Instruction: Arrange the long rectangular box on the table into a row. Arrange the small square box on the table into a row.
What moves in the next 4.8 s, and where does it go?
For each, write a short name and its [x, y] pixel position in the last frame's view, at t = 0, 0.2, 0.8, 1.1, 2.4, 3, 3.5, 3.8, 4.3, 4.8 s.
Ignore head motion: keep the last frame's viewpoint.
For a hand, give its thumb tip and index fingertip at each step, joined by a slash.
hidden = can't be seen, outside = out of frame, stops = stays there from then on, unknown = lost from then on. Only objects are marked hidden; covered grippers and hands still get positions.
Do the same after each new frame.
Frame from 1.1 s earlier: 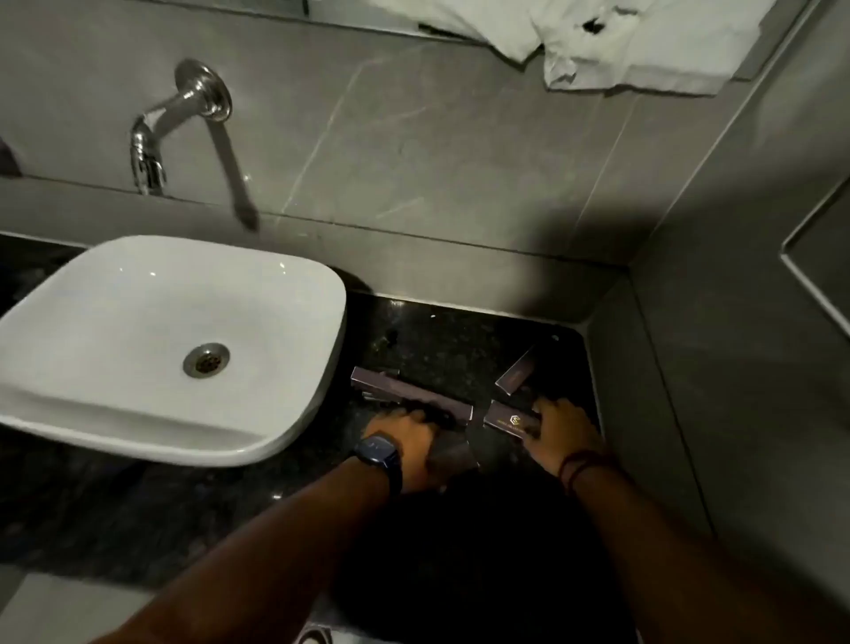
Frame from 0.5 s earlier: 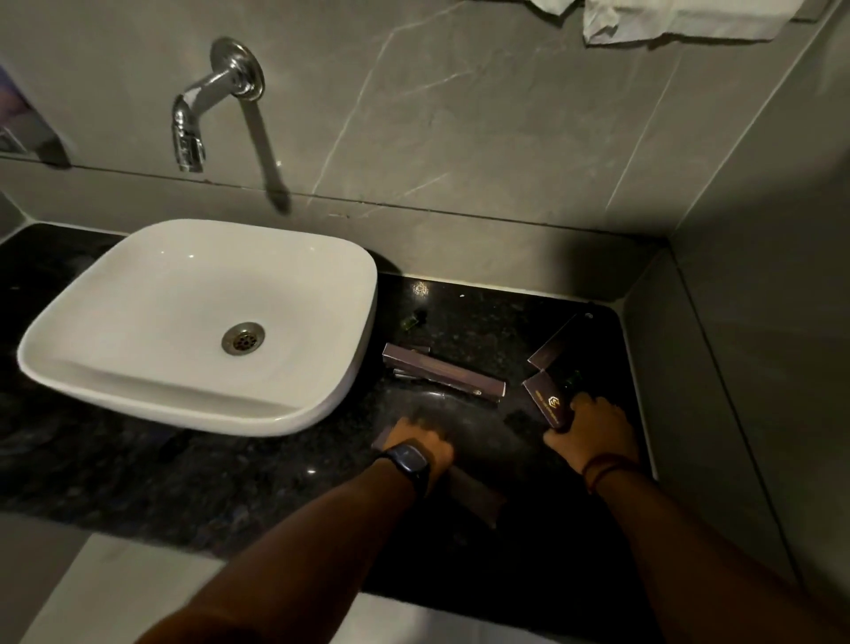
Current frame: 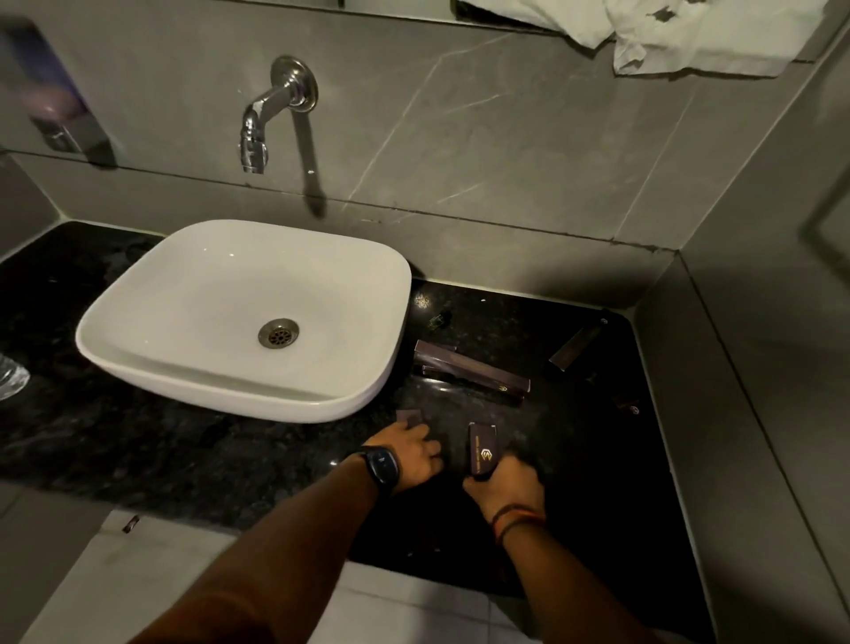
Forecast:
long brown rectangular box: [402, 458] [403, 471] [404, 513] stops
long brown rectangular box: [483, 467] [488, 467] [477, 513] stops
long narrow brown box: [471, 369] [471, 369] [474, 361] [477, 360] [556, 499] stops
long narrow brown box: [579, 344] [579, 344] [582, 339] [578, 335] [621, 464] stops
small square brown box: [626, 404] [626, 404] [626, 404] [626, 404] [626, 404] hidden hidden hidden [636, 384] [624, 399]
small green bottle: [440, 321] [440, 321] [440, 321] [440, 321] [440, 321] [504, 338] [566, 353] [567, 373] [556, 379] [556, 379]
small green bottle: hidden hidden hidden hidden [599, 376] [586, 357] [596, 360] [599, 368] hidden hidden
left hand: [427, 465]/[430, 461] [446, 449]/[455, 438] [480, 373]/[493, 351] [484, 364]/[481, 357] [560, 413]/[526, 390] [451, 318]/[443, 304] [569, 363]/[572, 344] [567, 375]/[573, 360] [540, 361]/[528, 325] [480, 349]/[480, 329]
right hand: [462, 480]/[487, 479] [476, 451]/[515, 445] [569, 349]/[589, 348] [553, 341]/[581, 328] [609, 443]/[632, 427] [584, 367]/[587, 368] [586, 371]/[589, 358] [591, 382]/[594, 366] [625, 394]/[633, 378] [626, 412]/[629, 387]

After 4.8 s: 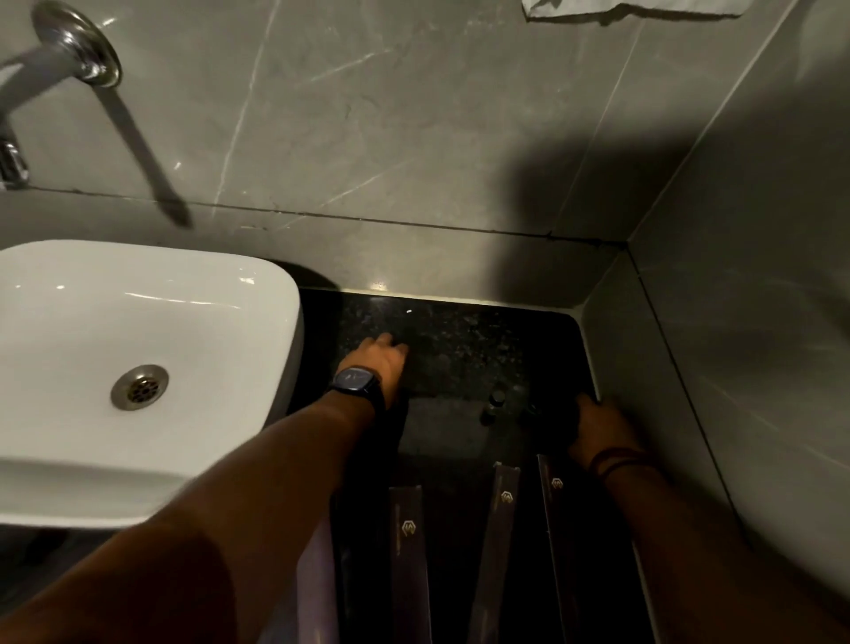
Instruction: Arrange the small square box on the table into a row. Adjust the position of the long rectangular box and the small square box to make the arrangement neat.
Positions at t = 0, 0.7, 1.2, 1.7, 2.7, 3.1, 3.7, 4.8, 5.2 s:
long brown rectangular box: [316, 584] [316, 584] [316, 584] [316, 584] [342, 499] [329, 505] stops
long brown rectangular box: [410, 571] [410, 571] [410, 571] [410, 571] [409, 513] [405, 543] [407, 564] stops
long narrow brown box: [495, 555] [495, 555] [495, 555] [495, 555] [495, 555] [495, 555] [492, 535] [495, 556] [495, 556]
small square brown box: [571, 422] [417, 427] [419, 415] stops
small green bottle: hidden hidden hidden hidden hidden hidden [539, 427] [538, 407] hidden
left hand: [397, 383]/[399, 356] [366, 402]/[363, 372] [367, 409]/[364, 380] [364, 440]/[364, 387] [343, 565]/[306, 517] [468, 543]/[434, 498] [515, 576]/[486, 564] [503, 400]/[501, 394] [428, 372]/[415, 346]
right hand: [573, 443]/[576, 408] [412, 406]/[454, 399] [418, 440]/[426, 402] [404, 451]/[432, 402] [376, 541]/[414, 478] [530, 500]/[561, 481] [529, 580]/[550, 560] [528, 419]/[535, 406] [490, 388]/[505, 351]

